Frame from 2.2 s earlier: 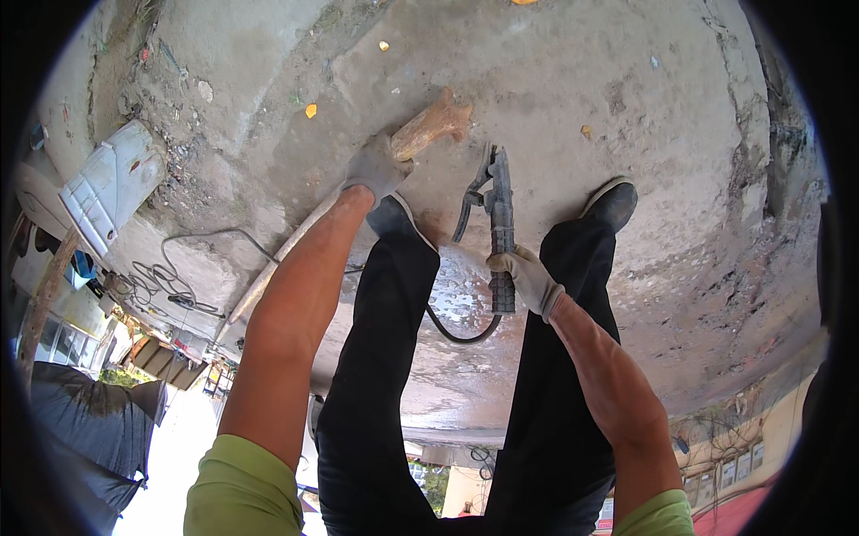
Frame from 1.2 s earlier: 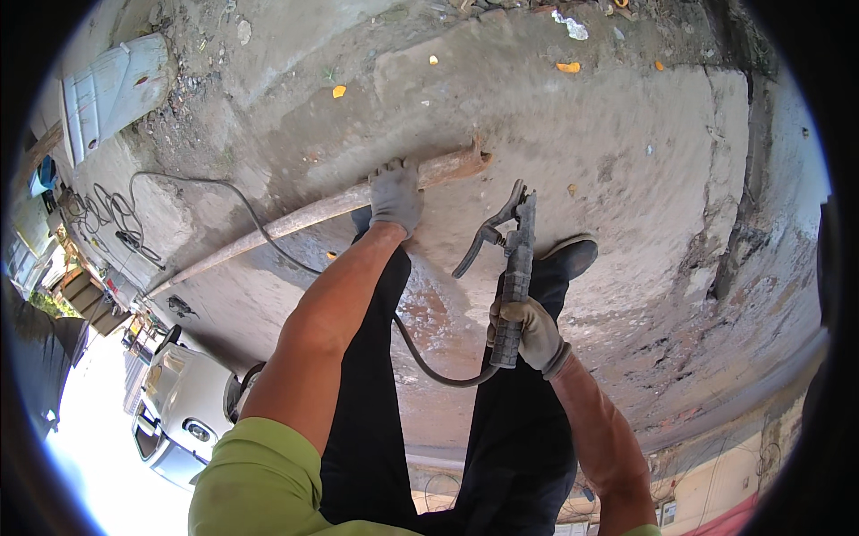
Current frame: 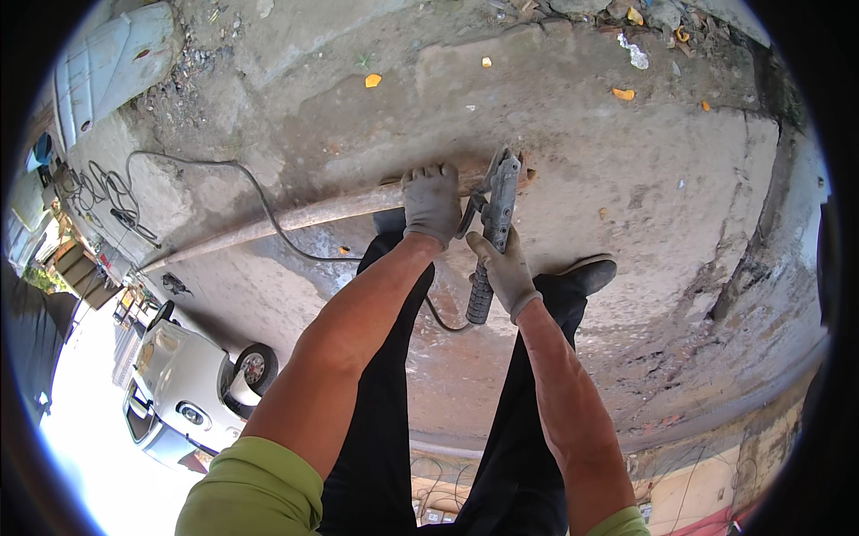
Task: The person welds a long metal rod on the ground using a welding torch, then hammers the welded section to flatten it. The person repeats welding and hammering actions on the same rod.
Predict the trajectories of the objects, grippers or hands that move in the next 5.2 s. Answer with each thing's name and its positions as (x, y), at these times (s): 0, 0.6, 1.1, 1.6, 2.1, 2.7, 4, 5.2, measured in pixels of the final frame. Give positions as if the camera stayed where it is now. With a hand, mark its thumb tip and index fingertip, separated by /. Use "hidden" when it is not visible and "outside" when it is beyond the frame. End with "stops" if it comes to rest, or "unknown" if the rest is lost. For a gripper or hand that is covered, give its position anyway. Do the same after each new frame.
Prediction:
long rusty and yellow metal pipe: (282, 224) (267, 228) (257, 232) (287, 222) (297, 219) (306, 217) (294, 220) (270, 226)
black welding ground clamp: (494, 230) (501, 229) (578, 233) (597, 244) (587, 212) (583, 187) (557, 176) (525, 175)
left hand: (448, 192)/(447, 177) (454, 187)/(453, 171) (470, 180)/(464, 157) (456, 185)/(457, 164) (464, 187)/(460, 167) (471, 185)/(467, 164) (470, 189)/(468, 165) (409, 201)/(409, 180)
right hand: (468, 237)/(487, 225) (481, 230)/(481, 223) (571, 236)/(563, 226) (577, 256)/(608, 236) (557, 222)/(582, 227) (542, 200)/(576, 203) (528, 157)/(555, 181) (521, 199)/(550, 172)

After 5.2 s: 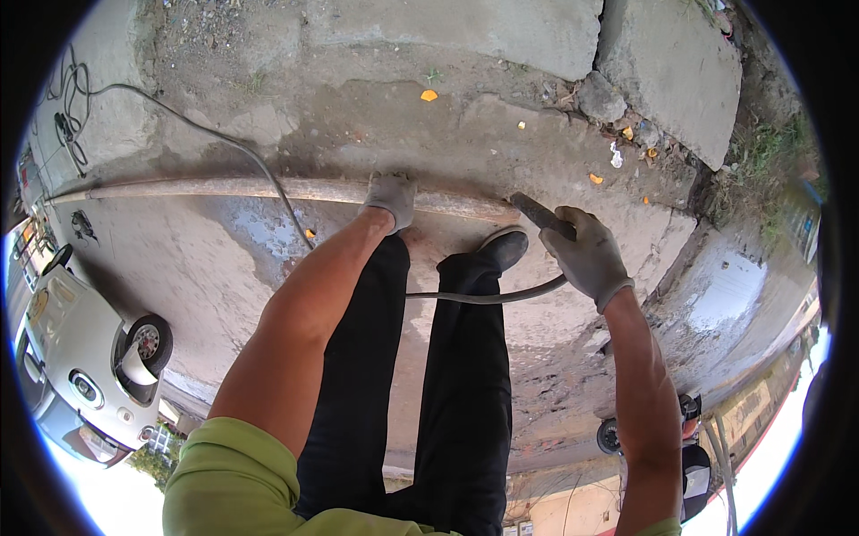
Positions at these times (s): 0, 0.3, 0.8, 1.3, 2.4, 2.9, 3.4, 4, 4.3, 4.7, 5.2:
long rusty and yellow metal pipe: (255, 188) (266, 187) (270, 162) (264, 151) (271, 139) (253, 139) (261, 153) (272, 159) (273, 168) (283, 177) (283, 178)
black welding ground clamp: (548, 221) (551, 215) (561, 184) (550, 183) (538, 251) (530, 251) (513, 244) (508, 228) (511, 227) (515, 230) (525, 242)
left hand: (403, 206)/(406, 187) (401, 204)/(402, 195) (405, 173)/(403, 161) (409, 166)/(408, 145) (435, 161)/(430, 133) (432, 159)/(429, 129) (432, 171)/(433, 144) (431, 181)/(439, 149) (430, 189)/(436, 158) (428, 188)/(438, 174) (432, 186)/(442, 174)
right hand: (547, 236)/(558, 223) (560, 226)/(563, 215) (572, 200)/(574, 187) (549, 226)/(561, 195) (532, 263)/(550, 250) (519, 258)/(520, 256) (505, 259)/(534, 236) (493, 242)/(535, 235) (495, 239)/(537, 229) (498, 240)/(534, 229) (516, 240)/(528, 237)

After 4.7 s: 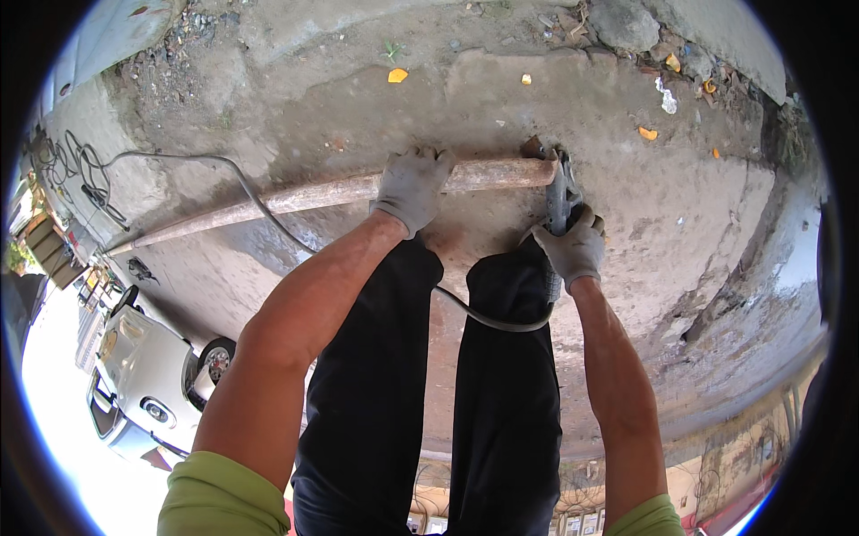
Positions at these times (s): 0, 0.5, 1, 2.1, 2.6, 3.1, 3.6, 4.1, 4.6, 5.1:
long rusty and yellow metal pipe: (285, 202) (283, 203) (294, 202) (321, 199) (319, 201) (312, 200) (302, 202) (193, 225) stops
black welding ground clamp: (560, 214) (573, 229) (636, 194) (618, 144) (610, 137) (605, 138) (586, 163) (577, 150) (561, 177) (550, 229)
left hand: (435, 184)/(442, 164) (437, 181)/(447, 163) (444, 180)/(451, 164) (464, 177)/(469, 166) (462, 178)/(467, 167) (462, 177)/(467, 166) (462, 177)/(468, 167) (427, 249)/(420, 225) (396, 381)/(390, 370) (408, 453)/(406, 444)
right hand: (538, 231)/(584, 209) (559, 230)/(577, 220) (621, 199)/(616, 186) (608, 165)/(628, 164) (593, 163)/(623, 145) (593, 161)/(601, 121) (647, 195)/(623, 143) (627, 161)/(605, 126) (608, 207)/(595, 175) (570, 291)/(596, 233)

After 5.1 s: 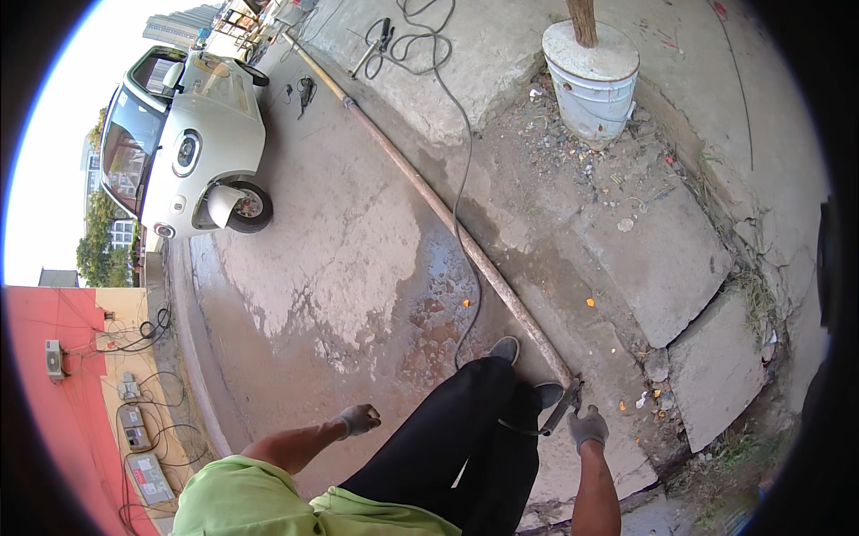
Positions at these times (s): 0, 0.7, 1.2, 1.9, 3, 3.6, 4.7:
long rusty and yellow metal pipe: (409, 172) (409, 172) (409, 172) (409, 172) (370, 108) (374, 109) (400, 122)
left hand: (381, 423)/(377, 417) (344, 413)/(347, 409) (285, 360)/(286, 361) (284, 143)/(289, 140) (359, 118)/(367, 112) (379, 126)/(384, 122) (372, 117)/(385, 114)
right hand: (572, 414)/(591, 407) (577, 443)/(580, 445) (443, 344)/(455, 352) (369, 157)/(377, 159) (385, 143)/(395, 135) (385, 141)/(396, 135) (394, 136)/(404, 130)

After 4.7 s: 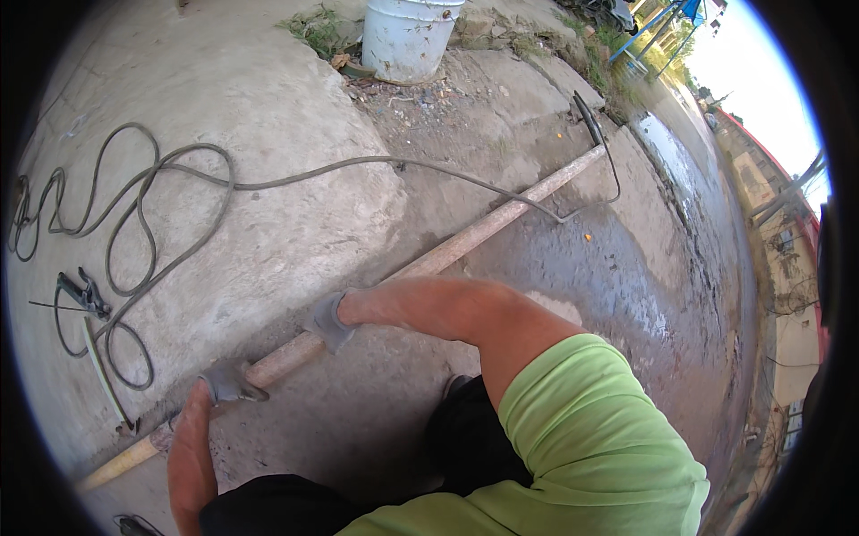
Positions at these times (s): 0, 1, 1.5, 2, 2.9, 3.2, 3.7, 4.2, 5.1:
long rusty and yellow metal pipe: (275, 364) (192, 389) (188, 387) (188, 382) (196, 386) (214, 400) (217, 415) (206, 402) (179, 402)
long black welding cable: (148, 221) (148, 221) (148, 221) (148, 221) (148, 221) (148, 221) (148, 221) (148, 221) (102, 390)
left hand: (267, 400)/(258, 376) (267, 367)/(259, 347) (276, 388)/(262, 370) (307, 455)/(305, 446) (130, 412)/(123, 402) (104, 339)/(94, 321) (87, 299)/(83, 279) unknown
right hand: (335, 350)/(319, 335) (326, 327)/(303, 304) (323, 327)/(302, 306) (326, 323)/(306, 302) (293, 349)/(272, 327) (302, 353)/(280, 327) (304, 352)/(286, 329) (305, 352)/(287, 327) (293, 350)/(277, 327)

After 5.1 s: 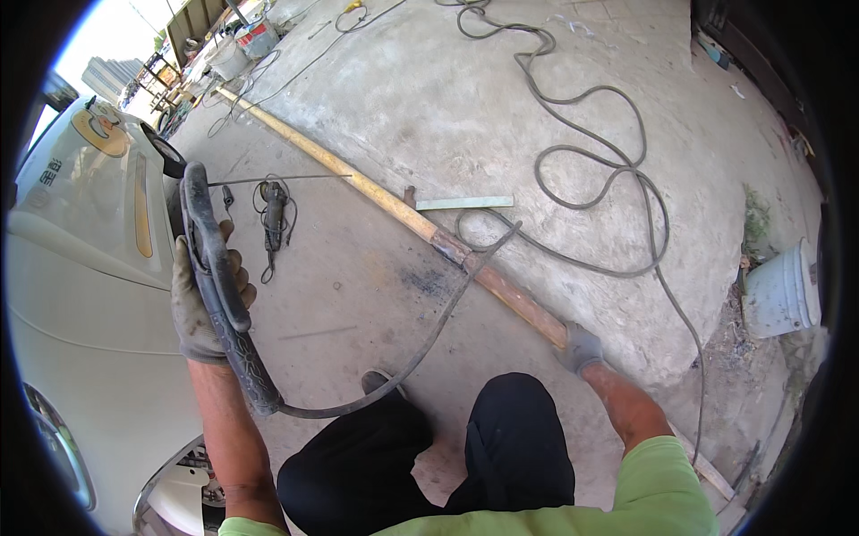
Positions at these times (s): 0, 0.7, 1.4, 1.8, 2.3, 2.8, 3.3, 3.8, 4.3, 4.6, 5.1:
long rusty and yellow metal pipe: (454, 249) (454, 251) (459, 251) (459, 251) (457, 250) (469, 245) stops
welding electrode holder with electrode: (221, 281) (319, 350) (325, 359) (326, 357) (318, 355) (334, 333) (337, 316) (346, 304) (360, 301) stops
long black welding cable: (564, 257) (555, 258) (565, 242) (639, 370) (620, 341) stops
left hand: (186, 241)/(231, 223) (297, 326)/(319, 315) (295, 335)/(325, 325) (298, 340)/(328, 330) (327, 362)/(334, 343) (354, 357)/(347, 335) (357, 337)/(351, 318) (367, 328)/(357, 310) (378, 324)/(368, 307) stops
right hand: (555, 349)/(566, 329) (559, 349)/(571, 320) (563, 248)/(576, 244) (646, 388)/(653, 376) (541, 330)/(547, 294) (547, 321)/(559, 303) stops

